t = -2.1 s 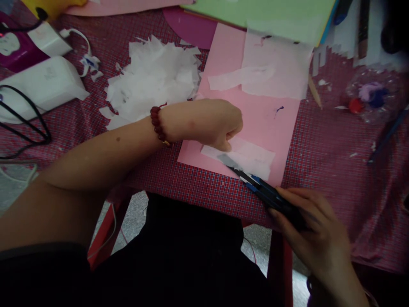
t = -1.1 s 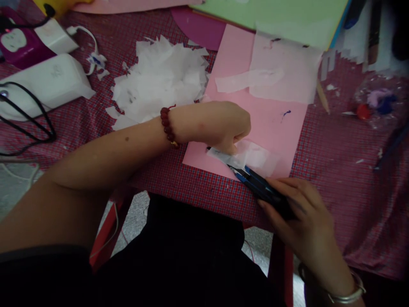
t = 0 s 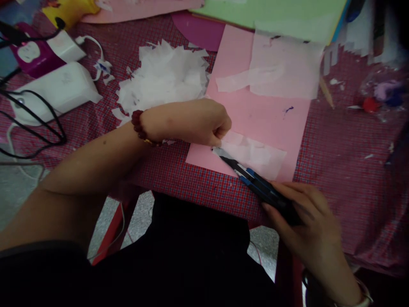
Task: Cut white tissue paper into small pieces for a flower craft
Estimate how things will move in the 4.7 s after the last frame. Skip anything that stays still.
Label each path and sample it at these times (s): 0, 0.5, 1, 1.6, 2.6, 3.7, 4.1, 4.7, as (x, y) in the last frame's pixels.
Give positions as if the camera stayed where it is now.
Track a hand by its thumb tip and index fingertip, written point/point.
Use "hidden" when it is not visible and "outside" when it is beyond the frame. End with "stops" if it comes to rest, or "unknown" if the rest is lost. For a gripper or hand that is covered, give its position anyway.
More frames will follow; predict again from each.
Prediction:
blue and black utility knife: (263, 188) (263, 187) (257, 178) (259, 203) (270, 193) (257, 178) (263, 201) (341, 193)
narrow white tissue strip: (247, 154) (246, 155) (243, 152) (242, 162) (243, 152) (244, 148) (242, 153) (333, 63)
left hand: (215, 139)/(212, 143) (214, 140)/(216, 141) (213, 135)/(216, 141) (211, 135)/(212, 141) (217, 142)/(218, 147) (214, 142)/(212, 145) (213, 141)/(211, 143) (361, 36)/(375, 13)
right hand: (268, 201)/(268, 183) (273, 200)/(270, 180) (267, 191)/(263, 172) (271, 215)/(269, 196) (278, 205)/(277, 190) (265, 191)/(262, 175) (274, 215)/(272, 198) (333, 214)/(334, 199)

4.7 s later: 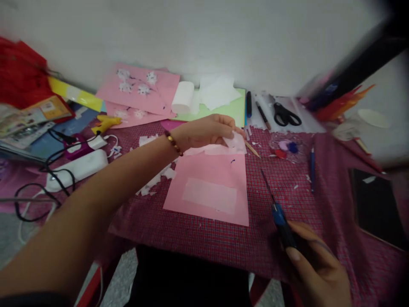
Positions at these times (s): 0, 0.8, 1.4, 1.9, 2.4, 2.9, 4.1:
blue and black utility knife: (280, 220) (275, 219) (281, 209) (245, 181) stops
narrow white tissue strip: (234, 142) (208, 146) stops
wider folded white tissue strip: (210, 195) (220, 200) (221, 200) (215, 200) (220, 203) (217, 202) (209, 184)
left hand: (230, 137)/(227, 133) (208, 187)/(208, 189) (207, 200)/(205, 203) (207, 215)/(210, 200) (214, 198)/(214, 201) (215, 211)/(215, 206) (193, 183)/(183, 188)
right hand: (284, 242)/(282, 227) (280, 241)/(280, 224) (282, 225)/(287, 212) (232, 202)/(228, 204) (226, 209)/(223, 200) (229, 209)/(227, 208) (233, 190)/(233, 196)

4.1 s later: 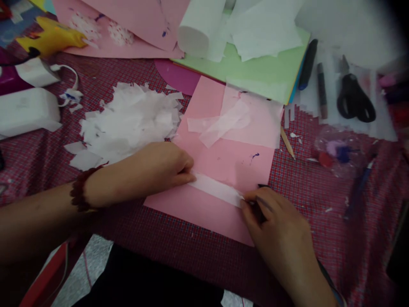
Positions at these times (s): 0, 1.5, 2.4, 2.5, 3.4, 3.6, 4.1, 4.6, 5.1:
blue and black utility knife: (263, 187) (263, 187) (263, 187) (263, 187) (290, 226) (285, 228) (278, 225) (276, 235) (275, 268)
wider folded white tissue strip: (217, 189) (231, 198) (208, 212) (217, 219) (218, 217) (219, 218) (221, 219) (226, 227) (223, 228)
left hand: (191, 174)/(175, 178) (215, 187)/(215, 192) (192, 201)/(218, 193) (204, 208)/(215, 207) (236, 208)/(235, 210) (237, 211)/(234, 213) (237, 212)/(243, 203) (219, 257)/(244, 216) (219, 255)/(241, 218)
right hand: (246, 199)/(243, 206) (251, 204)/(245, 202) (243, 212)/(235, 186) (251, 217)/(244, 190) (306, 255)/(302, 229) (306, 256)/(299, 231) (297, 250)/(289, 226) (293, 256)/(287, 234) (288, 294)/(291, 270)

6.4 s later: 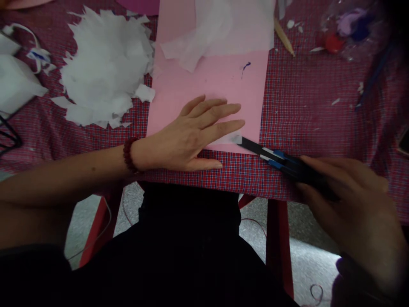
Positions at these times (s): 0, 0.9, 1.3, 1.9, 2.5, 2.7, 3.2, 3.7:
blue and black utility knife: (286, 164) (278, 143) (285, 142) (282, 138) (305, 137) (282, 146) (272, 150) (271, 152)
wider folded white tissue strip: (224, 141) (226, 140) (218, 134) (215, 135) (227, 140) (226, 153) (224, 142) (226, 147)
left hand: (223, 169)/(244, 127) (224, 171)/(247, 123) (220, 134)/(232, 113) (204, 134)/(211, 133) (213, 151)/(213, 149) (211, 152)/(205, 157) (217, 141)/(205, 147) (215, 170)/(235, 140)
right hand: (299, 179)/(299, 159) (297, 151)/(289, 135) (303, 152)/(298, 134) (298, 149)/(291, 131) (315, 153)/(320, 130) (300, 155)/(297, 138) (288, 157)/(283, 142) (286, 160)/(279, 144)

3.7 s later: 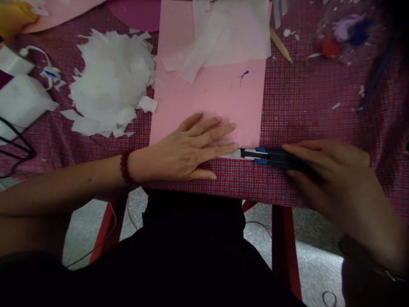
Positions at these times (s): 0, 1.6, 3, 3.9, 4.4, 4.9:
blue and black utility knife: (272, 158) (274, 177) (294, 177) (295, 143) (297, 142) (298, 133)
wider folded white tissue strip: (227, 154) (224, 164) (241, 150) (214, 127) (214, 129) (235, 126)
left hand: (216, 177)/(236, 147) (218, 152)/(230, 151) (227, 140)/(229, 146) (197, 123)/(202, 102) (199, 119)/(207, 121) (214, 165)/(241, 127)
right hand: (288, 165)/(280, 149) (290, 185)/(286, 170) (309, 191)/(307, 172) (313, 154)/(302, 135) (314, 155)/(303, 137) (319, 143)/(301, 124)

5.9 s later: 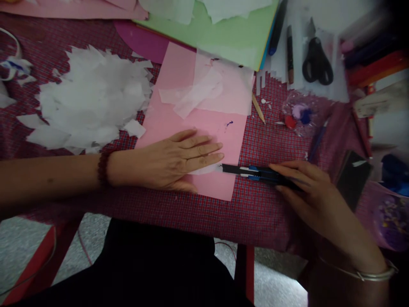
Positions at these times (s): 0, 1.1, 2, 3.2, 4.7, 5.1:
blue and black utility knife: (262, 175) (268, 184) (267, 179) (247, 177) (250, 191) (246, 193)
wider folded white tissue strip: (206, 170) (214, 168) (212, 168) (212, 169) (207, 172) (205, 173)
left hand: (197, 190)/(224, 163) (212, 165)/(211, 167) (215, 163)/(211, 170) (219, 161)/(222, 162) (199, 197)/(221, 169) (201, 194)/(222, 167)
right hand: (276, 182)/(266, 166) (278, 198)/(275, 180) (276, 192)/(275, 173) (261, 185)/(248, 169) (261, 205)/(255, 184) (257, 205)/(249, 187)

